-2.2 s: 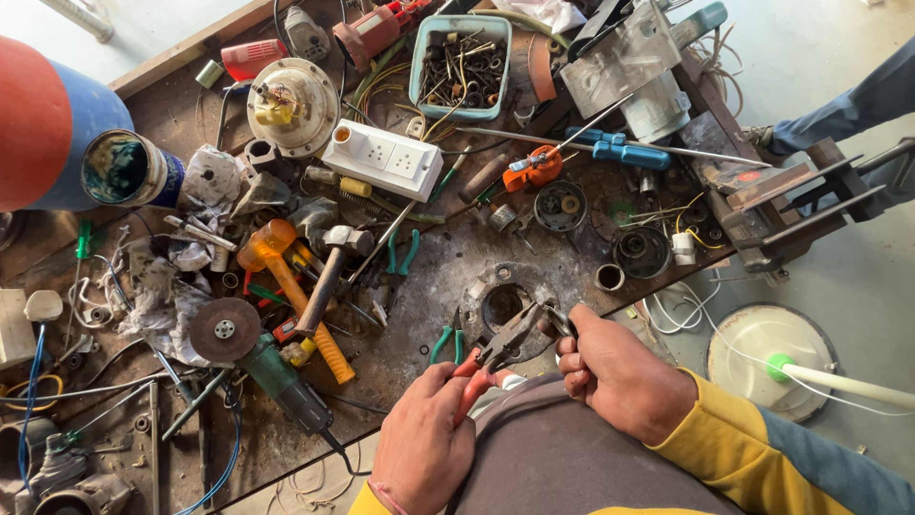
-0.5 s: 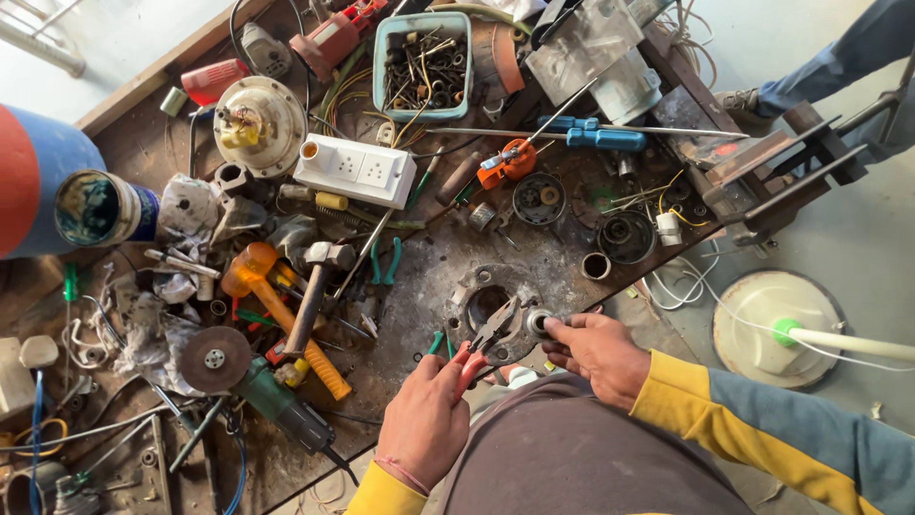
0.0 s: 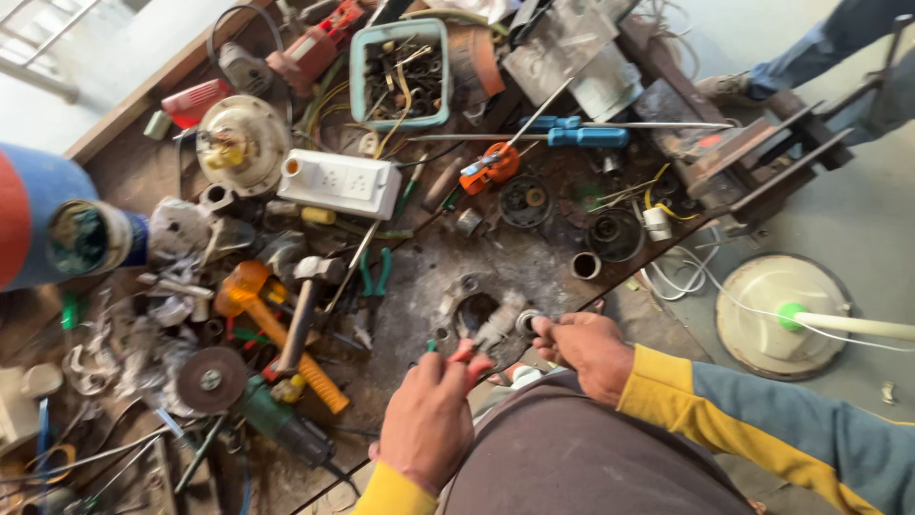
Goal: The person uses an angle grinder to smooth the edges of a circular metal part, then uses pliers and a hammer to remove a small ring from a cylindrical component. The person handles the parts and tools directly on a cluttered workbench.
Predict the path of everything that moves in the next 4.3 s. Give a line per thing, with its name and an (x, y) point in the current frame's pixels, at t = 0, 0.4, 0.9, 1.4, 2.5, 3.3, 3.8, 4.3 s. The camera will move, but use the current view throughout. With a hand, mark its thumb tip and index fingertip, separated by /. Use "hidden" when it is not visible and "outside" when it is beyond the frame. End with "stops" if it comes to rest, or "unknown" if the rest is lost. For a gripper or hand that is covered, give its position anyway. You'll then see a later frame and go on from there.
red-handled combination pliers: (482, 351) (484, 347) (481, 350) (483, 342) (472, 346) (527, 290) (532, 291) (544, 289)
left hand: (473, 374)/(466, 359) (476, 371)/(471, 348) (474, 370)/(468, 352) (475, 364)/(468, 344) (460, 384)/(463, 368) (518, 329)/(521, 300) (513, 332)/(520, 305) (519, 322)/(528, 297)

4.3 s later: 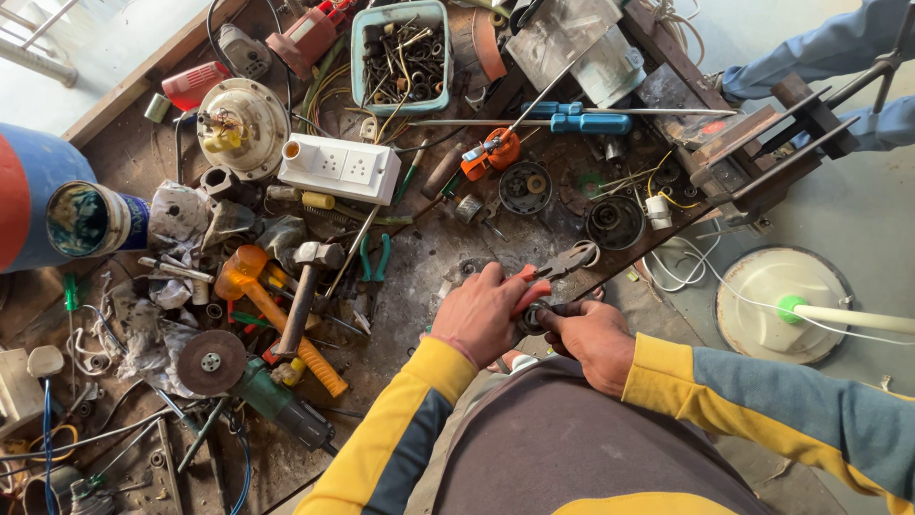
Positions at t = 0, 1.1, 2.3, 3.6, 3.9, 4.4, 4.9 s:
red-handled combination pliers: (543, 278) (477, 308) (518, 292) (482, 302) (422, 299) (384, 316) (386, 309)
small circular metal ring: (535, 318) (536, 308) hidden (543, 300) (537, 309) (545, 319) (532, 335)
left hand: (517, 312)/(527, 286) (442, 329)/(434, 297) (490, 312)/(496, 298) (451, 329)/(438, 317) (407, 343)/(405, 321) (392, 352)/(381, 327) (511, 354)/(508, 336)
right hand: (540, 314)/(545, 315) (535, 304)/(541, 309) (541, 292)/(549, 312) (546, 293)/(552, 298) (539, 300)/(544, 306) (554, 314)/(553, 321) (553, 319)/(550, 333)

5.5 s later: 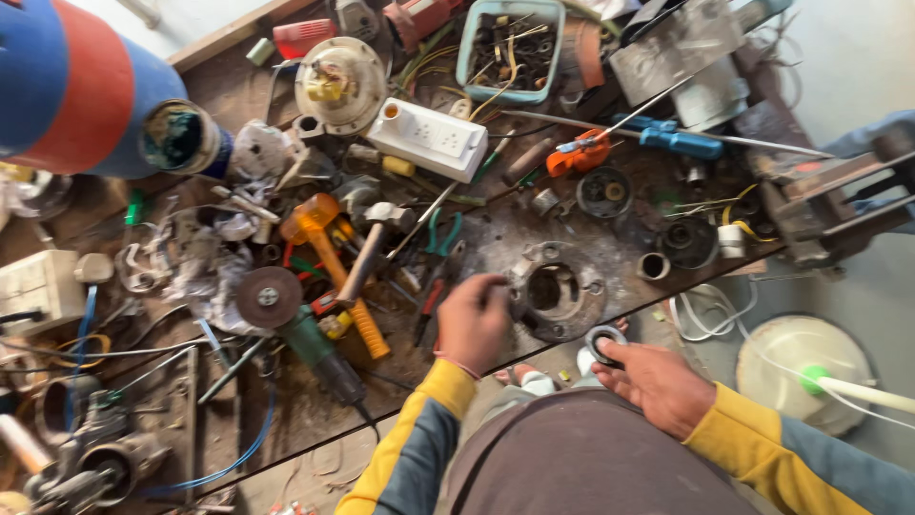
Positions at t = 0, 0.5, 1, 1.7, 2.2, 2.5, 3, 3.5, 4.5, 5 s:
small circular metal ring: (606, 345) (589, 345) (585, 341) (573, 333) (582, 320) (586, 322) (596, 312) (592, 317) (648, 293) (658, 289)
steel hammer with wooden handle: (370, 246) (371, 237) (470, 307) (548, 317) (540, 306) (568, 303) (544, 302) (526, 306) (407, 282) (410, 297)
left hand: (503, 291)/(506, 282) (383, 253)/(356, 246) (481, 328)/(478, 320) (557, 343)/(541, 313) (551, 331)/(535, 301) (567, 324)/(557, 280) (558, 325)/(544, 292) (542, 328)/(529, 294) (424, 296)/(402, 271) (423, 316)/(409, 286)
right hand: (606, 345)/(600, 351) (590, 343)/(602, 340) (583, 340)/(586, 354) (572, 328)/(573, 334) (583, 313)/(577, 336) (583, 316)/(572, 338) (591, 311)/(586, 315) (589, 314)/(601, 322) (651, 295)/(638, 299) (667, 296)/(655, 299)

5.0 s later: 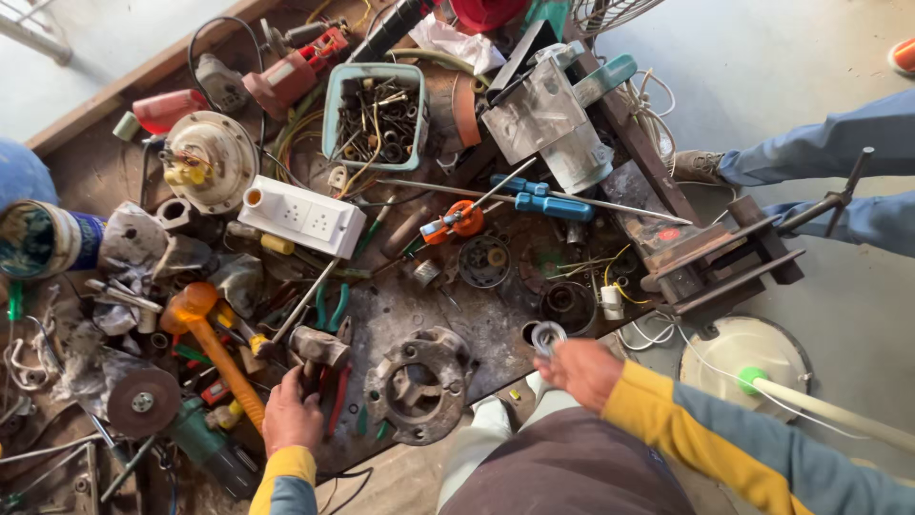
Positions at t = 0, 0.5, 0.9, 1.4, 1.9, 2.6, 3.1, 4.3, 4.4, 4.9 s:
small circular metal ring: (548, 339) (551, 329) (527, 316) hidden hidden hidden hidden hidden hidden hidden
small cylindrical rotor with shaft: (426, 272) (426, 272) (418, 276) (406, 282) (423, 402) (440, 455) (500, 466) (570, 456) (569, 458) (572, 450)
left hand: (314, 397)/(297, 368) (333, 348)/(319, 332) (420, 275)/(397, 283) (407, 285)/(402, 279) (388, 436)/(380, 395) (396, 493)/(394, 473) (458, 505)/(451, 490) (555, 501)/(541, 491) (554, 503)/(543, 488) (566, 494)/(554, 481)
right hand: (555, 346)/(546, 349) (562, 335)/(557, 348) (530, 296)/(526, 311) (505, 336)/(498, 345) (435, 368)/(425, 387) (454, 416)/(450, 435) (497, 424)/(494, 446) (566, 404)/(545, 439) (567, 402)/(544, 437) (571, 397)/(549, 426)

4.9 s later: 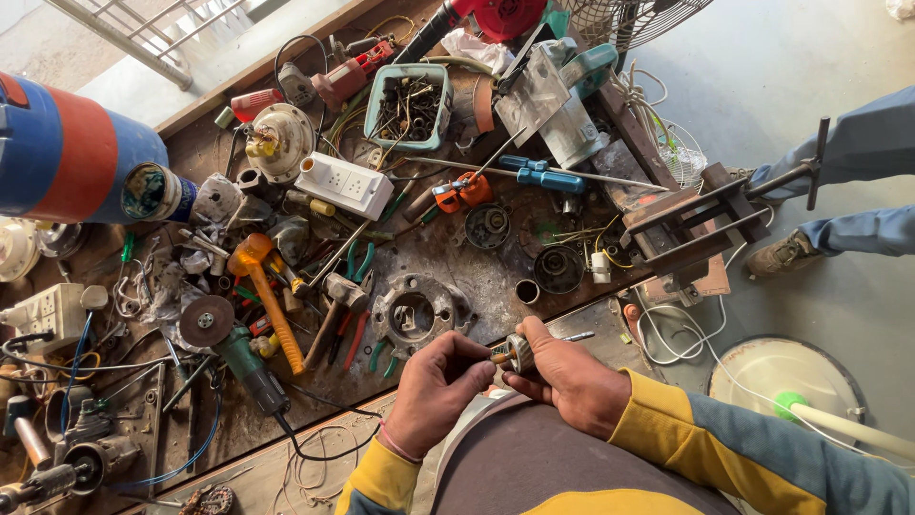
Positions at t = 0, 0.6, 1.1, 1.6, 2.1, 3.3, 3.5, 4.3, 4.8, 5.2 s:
small cylindrical rotor with shaft: (518, 352) (525, 346) (526, 347) (518, 346) (523, 345) (533, 335) (528, 341) (522, 349) (514, 362) (504, 384)
left hand: (495, 367)/(489, 360) (469, 373)/(463, 371) (472, 374)/(467, 373) (503, 357)/(496, 343) (504, 352)/(496, 348) (520, 300)/(527, 296) (522, 331)/(530, 324) (522, 330)/(517, 326) (515, 338)/(521, 333) (503, 281)/(497, 276)
right hand: (531, 319)/(511, 346) (535, 313)/(516, 342) (533, 313)/(521, 337) (523, 319)/(516, 347) (528, 313)/(517, 341) (515, 332)/(525, 340) (496, 349)/(507, 352) (494, 358)/(508, 355) (491, 368)/(504, 361) (478, 389)/(504, 399)

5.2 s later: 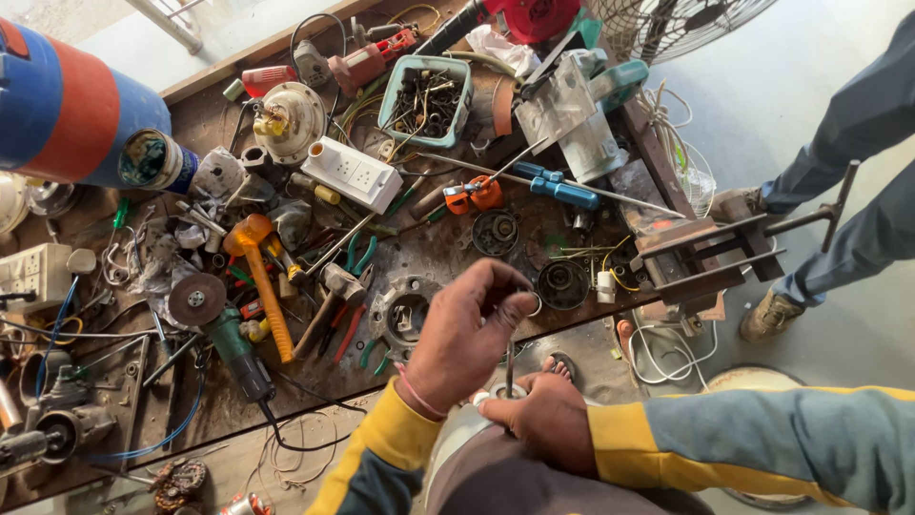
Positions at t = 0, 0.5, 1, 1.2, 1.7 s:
small cylindrical rotor with shaft: (508, 398) (529, 385) (531, 365) (534, 331) (543, 319)
left hand: (524, 297)/(517, 291) (465, 398)/(466, 382) (476, 295)/(473, 289) (490, 244)/(478, 238) (503, 311)/(518, 299)
right hand: (482, 401)/(506, 412) (514, 373)/(534, 393) (527, 343)/(532, 376) (546, 308)/(538, 345) (567, 297)/(543, 330)

